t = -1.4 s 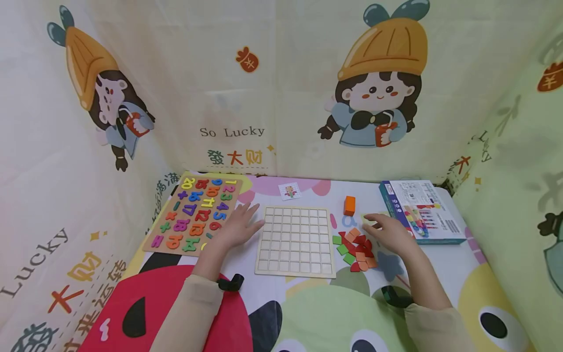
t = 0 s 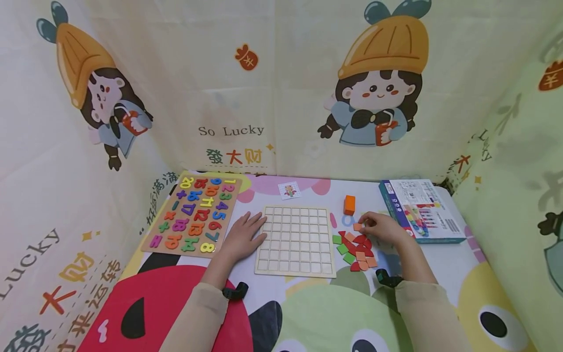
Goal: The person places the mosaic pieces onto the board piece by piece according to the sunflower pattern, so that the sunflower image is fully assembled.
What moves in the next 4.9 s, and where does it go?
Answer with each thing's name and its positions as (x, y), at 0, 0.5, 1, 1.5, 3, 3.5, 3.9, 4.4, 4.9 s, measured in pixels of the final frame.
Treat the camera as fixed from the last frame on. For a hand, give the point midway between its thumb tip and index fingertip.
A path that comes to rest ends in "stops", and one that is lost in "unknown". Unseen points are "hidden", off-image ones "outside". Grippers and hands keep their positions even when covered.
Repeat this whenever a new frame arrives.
orange square mosaic tile: (358, 227) (353, 223) (320, 215) (297, 217) stops
right hand: (360, 229) (355, 225) (322, 217) (299, 219) (306, 217) (342, 223) (344, 235) stops

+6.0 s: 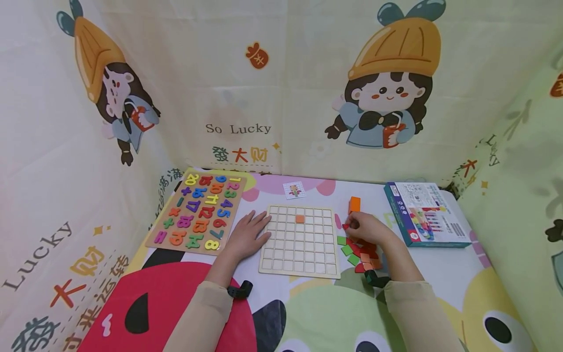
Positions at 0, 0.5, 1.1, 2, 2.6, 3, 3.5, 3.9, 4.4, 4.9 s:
red triangular mosaic tile: (346, 226) (323, 217) (295, 216) stops
right hand: (347, 232) (325, 221) (296, 219) (293, 219) (301, 215) (303, 217) (326, 215) (350, 229) (364, 242) (364, 241)

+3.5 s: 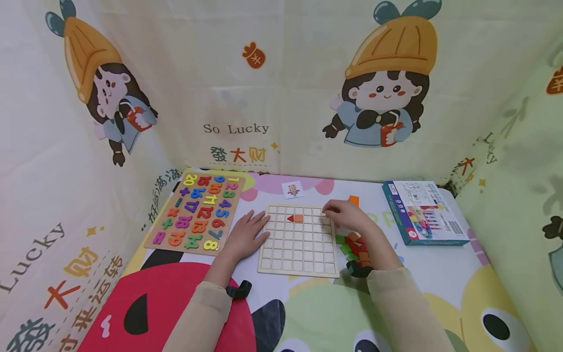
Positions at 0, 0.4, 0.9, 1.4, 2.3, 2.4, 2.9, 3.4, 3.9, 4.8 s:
red triangular mosaic tile: hidden hidden (363, 239) (361, 237) (359, 233) (358, 230) (338, 220) (318, 217) (308, 217) (307, 219)
right hand: (325, 215) (348, 228) (363, 241) (363, 240) (362, 236) (361, 234) (342, 223) (320, 220) (310, 220) (306, 220)

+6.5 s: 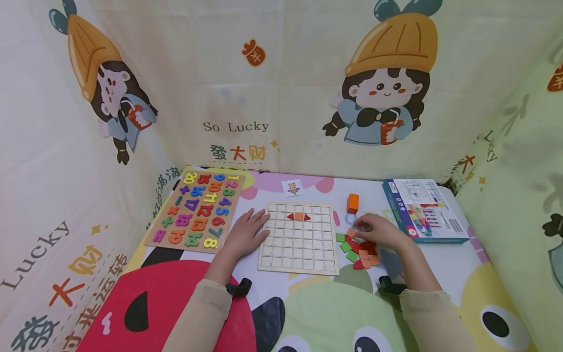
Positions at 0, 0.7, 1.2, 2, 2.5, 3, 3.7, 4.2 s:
orange square mosaic tile: (352, 233) (353, 231) (350, 229) (314, 221) (292, 222) stops
right hand: (355, 234) (355, 236) (352, 233) (315, 223) (293, 224) (290, 224) (290, 225) (306, 224)

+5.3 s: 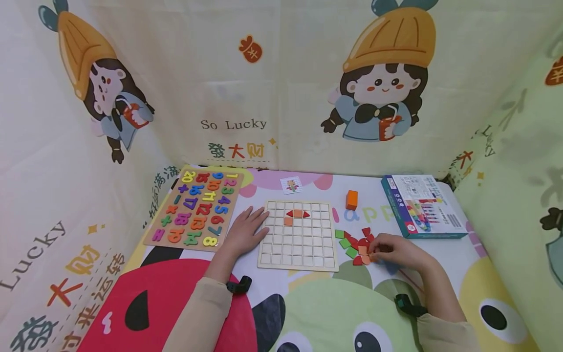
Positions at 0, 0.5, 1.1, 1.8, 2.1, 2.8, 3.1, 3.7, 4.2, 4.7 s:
orange square mosaic tile: (365, 259) (365, 259) (364, 260) (365, 258) (367, 255) (334, 228) (319, 223) (301, 220) stops
right hand: (373, 257) (373, 261) (366, 262) (366, 262) (367, 259) (334, 232) (319, 225) (300, 222) stops

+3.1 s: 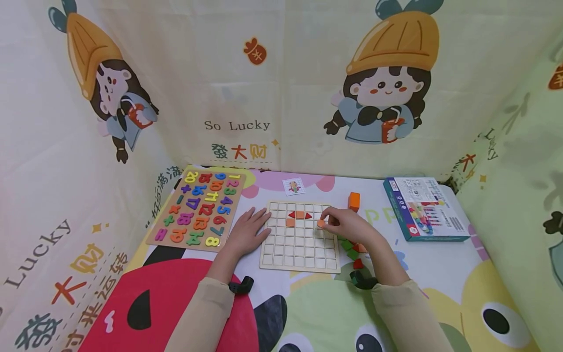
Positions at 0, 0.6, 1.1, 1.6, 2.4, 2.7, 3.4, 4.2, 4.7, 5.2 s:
orange square mosaic tile: (321, 224) (303, 221) stops
right hand: (321, 226) (302, 223) (299, 225) (299, 224) (322, 220) (347, 222) (378, 246) (377, 254) (377, 254) (375, 249)

